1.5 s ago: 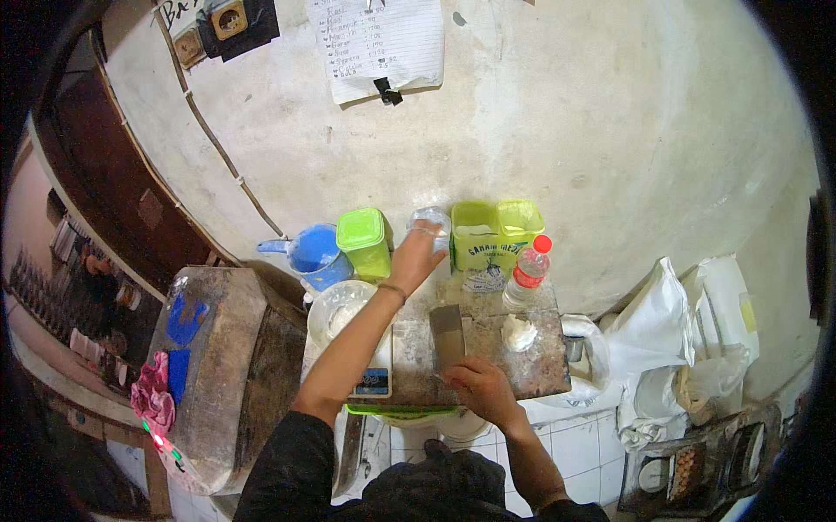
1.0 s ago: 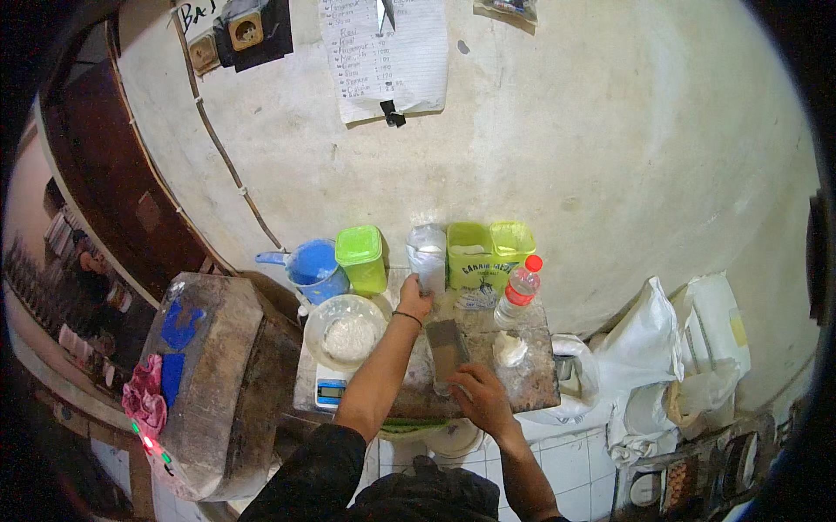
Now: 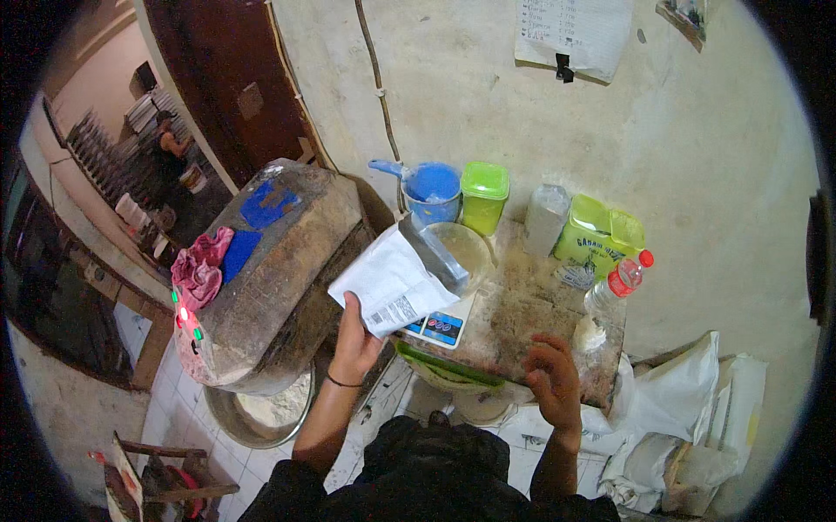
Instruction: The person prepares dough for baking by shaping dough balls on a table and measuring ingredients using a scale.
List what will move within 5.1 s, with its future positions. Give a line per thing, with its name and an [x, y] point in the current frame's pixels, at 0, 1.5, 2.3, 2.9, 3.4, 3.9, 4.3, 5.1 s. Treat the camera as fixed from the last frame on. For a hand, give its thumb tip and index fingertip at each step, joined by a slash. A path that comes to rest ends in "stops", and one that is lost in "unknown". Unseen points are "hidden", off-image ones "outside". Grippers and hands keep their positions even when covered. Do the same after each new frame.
white foil-lined ingredient pouch: [398, 278] [393, 238] [394, 219] [386, 190] [390, 172] [394, 149] [382, 207] [359, 275]
left hand: [348, 292]/[379, 280] [366, 236]/[348, 216] [368, 219]/[343, 188] [357, 193]/[327, 158] [359, 174]/[329, 136] [363, 149]/[334, 105] [347, 211]/[325, 192] [329, 296]/[361, 286]
right hand: [526, 375]/[533, 357] [526, 456]/[524, 455] [524, 464]/[519, 463] stops

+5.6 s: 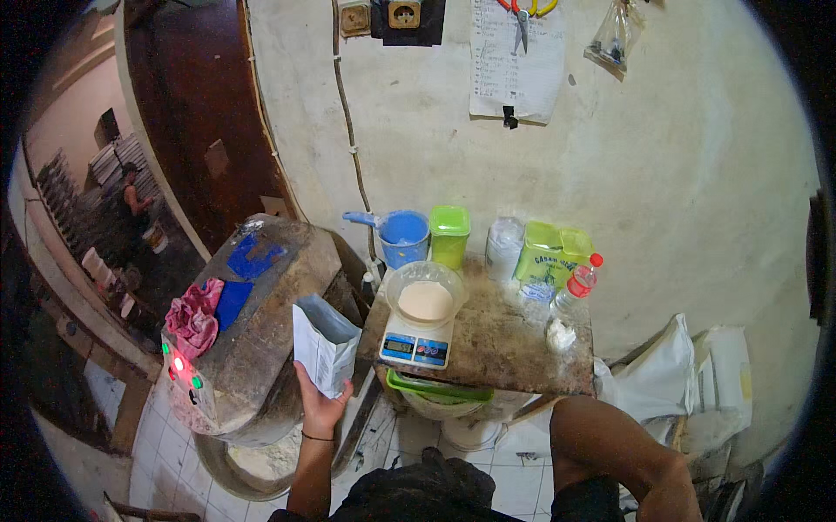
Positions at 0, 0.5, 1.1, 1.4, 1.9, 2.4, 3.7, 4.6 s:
white foil-lined ingredient pouch: [325, 345] [315, 363] [323, 325] [331, 302] [341, 309] [358, 303] [347, 321] [351, 323]
metal spoon: hidden hidden hidden hidden [540, 243] [546, 219] [463, 306] [467, 280]
left hand: [295, 363]/[325, 353] [284, 377]/[313, 369] [328, 350]/[306, 330] [347, 333]/[313, 303] [336, 319]/[322, 310] [341, 308]/[335, 305] [308, 329]/[330, 325] [312, 332]/[333, 328]

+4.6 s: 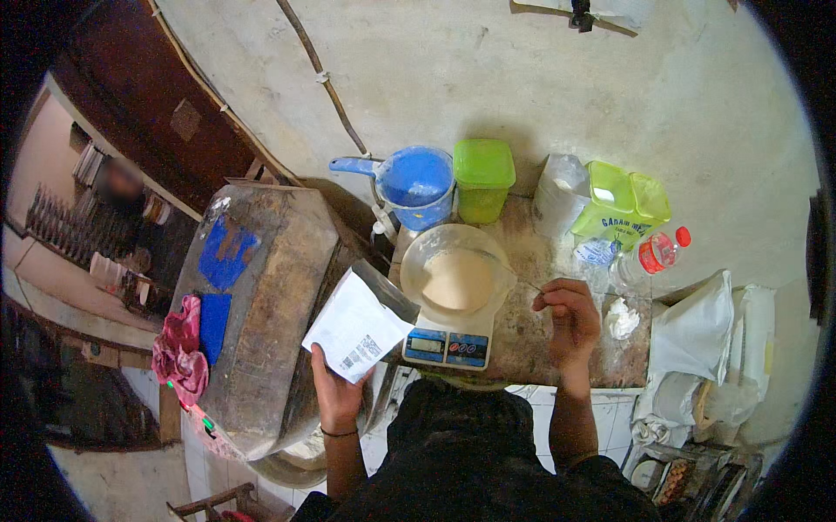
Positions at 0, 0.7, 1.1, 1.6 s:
white foil-lined ingredient pouch: [359, 321] [378, 323] [413, 306] [418, 301]
metal spoon: [517, 277] [486, 311] [489, 307] [494, 309]
left hand: [311, 347]/[338, 330] [327, 345]/[344, 327] [353, 328]/[362, 304] [352, 315]/[369, 298]
right hand: [556, 303]/[548, 296] [557, 311]/[538, 307] [496, 304]/[483, 304] [501, 305]/[489, 304]

